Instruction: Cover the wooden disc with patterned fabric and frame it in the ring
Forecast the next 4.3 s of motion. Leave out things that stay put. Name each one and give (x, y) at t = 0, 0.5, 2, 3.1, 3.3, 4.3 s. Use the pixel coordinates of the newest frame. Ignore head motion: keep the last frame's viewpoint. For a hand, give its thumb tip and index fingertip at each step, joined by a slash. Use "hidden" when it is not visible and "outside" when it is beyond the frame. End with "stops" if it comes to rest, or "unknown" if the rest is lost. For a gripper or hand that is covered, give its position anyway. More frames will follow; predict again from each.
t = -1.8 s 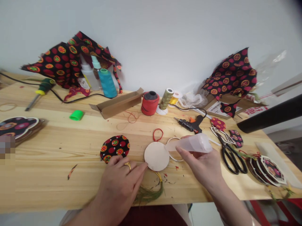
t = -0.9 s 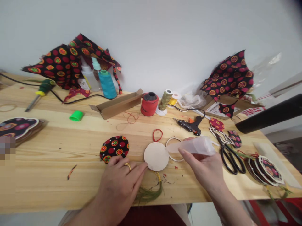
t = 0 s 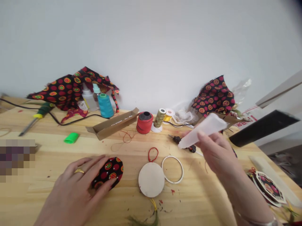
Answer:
translucent glue bottle: (203, 131) (174, 122) (173, 120) stops
round patterned fabric piece: (108, 173) (108, 174) (150, 202) (152, 179) stops
left hand: (111, 178)/(108, 157) (110, 178)/(108, 155) (139, 199)/(147, 180) (143, 169)/(143, 177) (143, 169)/(142, 177) (143, 169)/(140, 178)
right hand: (197, 132)/(191, 132) (179, 119)/(178, 123) (158, 190)/(160, 196) (162, 169)/(160, 172) (162, 169)/(160, 171) (163, 168)/(163, 168)

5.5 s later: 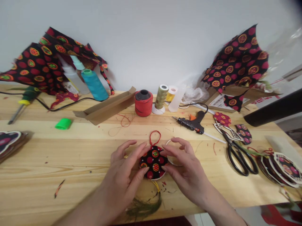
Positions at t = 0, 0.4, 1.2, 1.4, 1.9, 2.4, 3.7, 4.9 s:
left hand: (142, 164)/(147, 143) (145, 165)/(148, 143) (143, 166)/(148, 145) (143, 166)/(148, 145) (144, 166)/(149, 145) (144, 167)/(149, 145) (140, 167)/(142, 147) (140, 169)/(152, 169)
right hand: (167, 163)/(162, 146) (166, 164)/(161, 147) (165, 160)/(155, 143) (163, 159)/(152, 144) (163, 160)/(153, 144) (172, 156)/(163, 142) (174, 165)/(166, 152) (175, 174)/(156, 165)

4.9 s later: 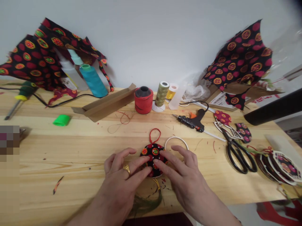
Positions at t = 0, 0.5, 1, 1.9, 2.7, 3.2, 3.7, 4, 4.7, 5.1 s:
thin pale wooden ring: (176, 148) (176, 148) (176, 148) (176, 148) (176, 148) (176, 148) (176, 148) (176, 148) (176, 150) (185, 147)
left hand: (139, 166)/(152, 166) (138, 167)/(152, 167) (138, 169)/(152, 168) (136, 172)/(151, 169) (136, 171)/(152, 169) (137, 165)/(149, 149) (147, 162)/(148, 135) (146, 162)/(147, 136) (147, 164)/(146, 137) (149, 174)/(146, 139)
right hand: (175, 171)/(155, 162) (179, 170)/(161, 162) (183, 176)/(164, 166) (170, 189)/(155, 174) (182, 181)/(163, 170) (182, 162)/(167, 153) (167, 153)/(156, 138) (166, 154)/(155, 139) (182, 157)/(172, 140) (188, 157)/(178, 147)

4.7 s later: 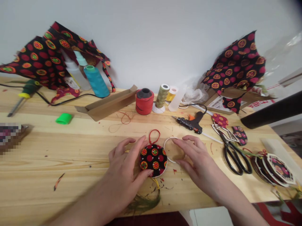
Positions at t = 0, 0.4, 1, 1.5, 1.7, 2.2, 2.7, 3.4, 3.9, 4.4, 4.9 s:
thin pale wooden ring: (175, 150) (184, 148) (188, 145) stops
left hand: (147, 164)/(147, 136) (148, 173)/(146, 139) (148, 169)/(146, 136) (145, 160)/(152, 139) (146, 161)/(152, 138) (146, 162)/(151, 139) (146, 162)/(152, 140) (129, 166)/(143, 158) (126, 171)/(145, 163) stops
right hand: (180, 157)/(172, 141) (187, 157)/(177, 147) (173, 160)/(168, 144) (166, 157)/(158, 141) (165, 156)/(157, 141) (166, 156)/(158, 142) (166, 157)/(157, 141) (175, 169)/(162, 162) (180, 172)/(163, 163) (180, 173)/(163, 164) (181, 174)/(164, 164)

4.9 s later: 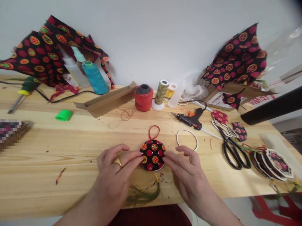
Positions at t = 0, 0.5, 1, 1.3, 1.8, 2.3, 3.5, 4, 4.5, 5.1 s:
left hand: (127, 166)/(144, 159) (126, 172)/(147, 164) (127, 172)/(146, 164) (127, 171)/(145, 163) (140, 153)/(143, 135) (137, 157)/(149, 151) (146, 151)/(153, 142) (134, 156)/(147, 148) (132, 163)/(149, 152) (130, 162)/(149, 151)
right hand: (180, 169)/(163, 159) (178, 174)/(161, 166) (176, 173)/(160, 167) (180, 172)/(163, 165) (170, 151)/(159, 145) (176, 157)/(160, 149) (157, 148)/(151, 142) (175, 153)/(163, 147) (175, 162)/(161, 151) (177, 159)/(163, 147)

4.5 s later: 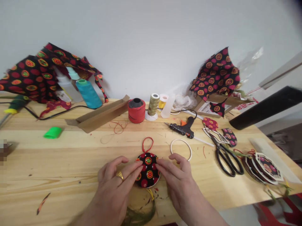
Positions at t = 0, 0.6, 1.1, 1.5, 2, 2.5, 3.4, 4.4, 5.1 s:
round patterned fabric piece: (147, 169) (147, 170) (149, 171) (147, 171) (146, 171) (147, 171) (147, 172) (144, 169) (136, 168)
wooden disc with red loop and tassel: (148, 171) (148, 171) (148, 171) (148, 171) (148, 171) (148, 171) (148, 173) (146, 170) (137, 169)
left hand: (126, 182)/(143, 167) (124, 180)/(143, 166) (131, 182)/(140, 171) (126, 187)/(146, 176) (134, 183)/(147, 175) (134, 184)/(145, 176) (121, 174)/(121, 152) (137, 170)/(139, 153) (137, 165)/(139, 160)
right hand: (170, 175)/(155, 165) (172, 172)/(157, 161) (209, 202)/(202, 184) (162, 183)/(148, 174) (165, 180)/(151, 170) (164, 178)/(149, 169) (145, 194)/(157, 149) (142, 179)/(153, 141) (223, 155)/(223, 152)

